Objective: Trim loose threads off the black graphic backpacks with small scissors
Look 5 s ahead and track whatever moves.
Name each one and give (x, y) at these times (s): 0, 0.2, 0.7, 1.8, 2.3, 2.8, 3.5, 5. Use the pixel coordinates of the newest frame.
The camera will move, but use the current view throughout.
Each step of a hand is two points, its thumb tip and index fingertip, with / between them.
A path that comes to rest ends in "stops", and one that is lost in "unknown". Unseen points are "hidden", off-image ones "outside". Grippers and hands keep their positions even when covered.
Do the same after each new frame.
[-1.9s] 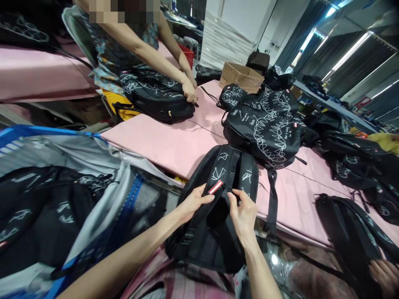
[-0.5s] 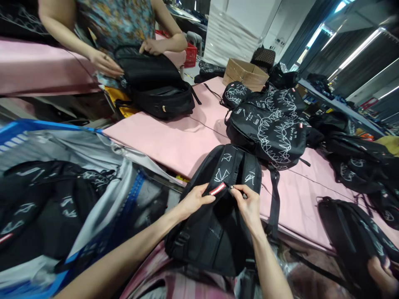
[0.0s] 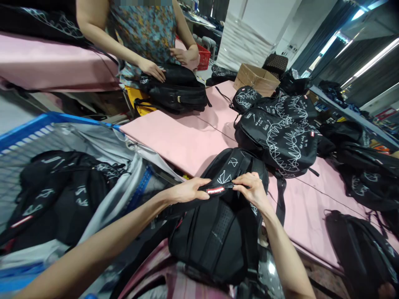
right hand: (233, 186)/(232, 184) (232, 185)/(231, 181) (233, 184)/(231, 181) (230, 185)/(229, 182) (231, 186)/(229, 183) (228, 188)/(228, 184) (226, 190)/(225, 186) (227, 192)/(227, 188)

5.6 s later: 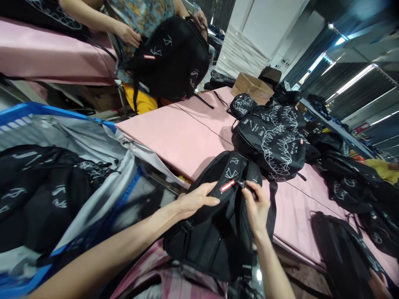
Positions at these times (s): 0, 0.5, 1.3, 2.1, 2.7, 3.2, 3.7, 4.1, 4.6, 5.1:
small thread scissors: (244, 186) (237, 201) (234, 201) (234, 202) (251, 204) (261, 240) (228, 242) (192, 238) (192, 237) (198, 234)
left hand: (223, 204)/(232, 189) (232, 205)/(236, 191) (229, 205)/(234, 192) (229, 206)/(233, 194) (223, 197)/(224, 195) (175, 206)/(177, 205) (174, 249)/(175, 236) (175, 246)/(180, 236) stops
right hand: (244, 190)/(243, 184) (242, 205)/(241, 198) (238, 204)/(238, 199) (237, 204)/(237, 199) (249, 207)/(253, 200) (261, 236)/(258, 234) (223, 250)/(230, 232) (198, 236)/(197, 233) stops

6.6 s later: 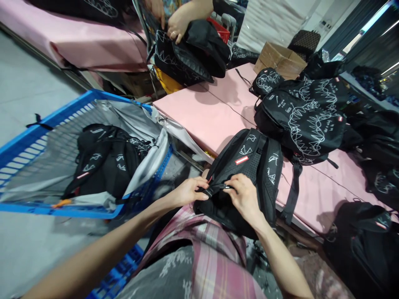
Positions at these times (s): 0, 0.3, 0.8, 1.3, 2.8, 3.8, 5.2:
small thread scissors: (223, 188) (231, 182) (224, 167) (227, 168) (224, 173) (222, 167) (218, 173)
left hand: (208, 198)/(209, 194) (205, 185)/(206, 192) (213, 170)/(210, 171) (212, 155)/(213, 159) (212, 156)/(212, 162) (211, 159)/(211, 164) (209, 168)/(206, 171)
right hand: (227, 187)/(226, 186) (222, 182)/(227, 188) (216, 162)/(218, 172) (230, 172)/(231, 169) (218, 172)/(219, 173) (217, 167)/(214, 164) (221, 177)/(221, 174)

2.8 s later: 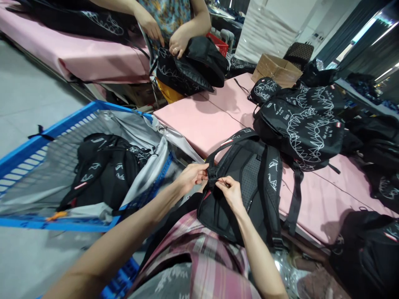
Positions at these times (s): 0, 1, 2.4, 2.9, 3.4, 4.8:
small thread scissors: (223, 183) (221, 176) (217, 183) (215, 185) (213, 183) (218, 184)
left hand: (211, 165)/(211, 171) (210, 168)/(211, 173) (209, 178)/(205, 181) stops
right hand: (218, 182)/(218, 182) (216, 176)/(214, 173) (220, 187)/(220, 184) (218, 187)/(217, 186) (217, 184)/(216, 182) (215, 185)/(212, 184)

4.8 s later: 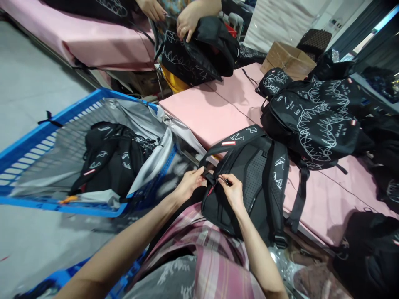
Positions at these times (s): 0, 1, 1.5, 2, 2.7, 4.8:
small thread scissors: (224, 179) (225, 183) (220, 192) (258, 186) (253, 183) (293, 230)
right hand: (221, 180)/(218, 179) (223, 181)/(220, 177) (224, 185)/(219, 184) (246, 180)/(244, 186) (247, 177)/(244, 183) (311, 229)/(297, 225)

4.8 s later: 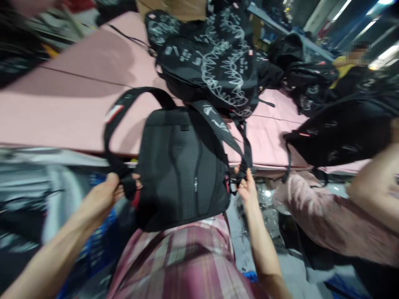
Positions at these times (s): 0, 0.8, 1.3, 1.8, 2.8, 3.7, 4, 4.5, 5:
black graphic backpack: (183, 164) (179, 167) (178, 169) (175, 171) (179, 168) (174, 169) (170, 168) stops
small thread scissors: (238, 177) (240, 189) (241, 192) (242, 196) (240, 182) (219, 199) (188, 198) (182, 193) (191, 193)
left hand: (119, 172)/(136, 178) (130, 200)/(128, 198) unknown
right hand: (250, 166)/(241, 170) (234, 191)/(240, 193) unknown

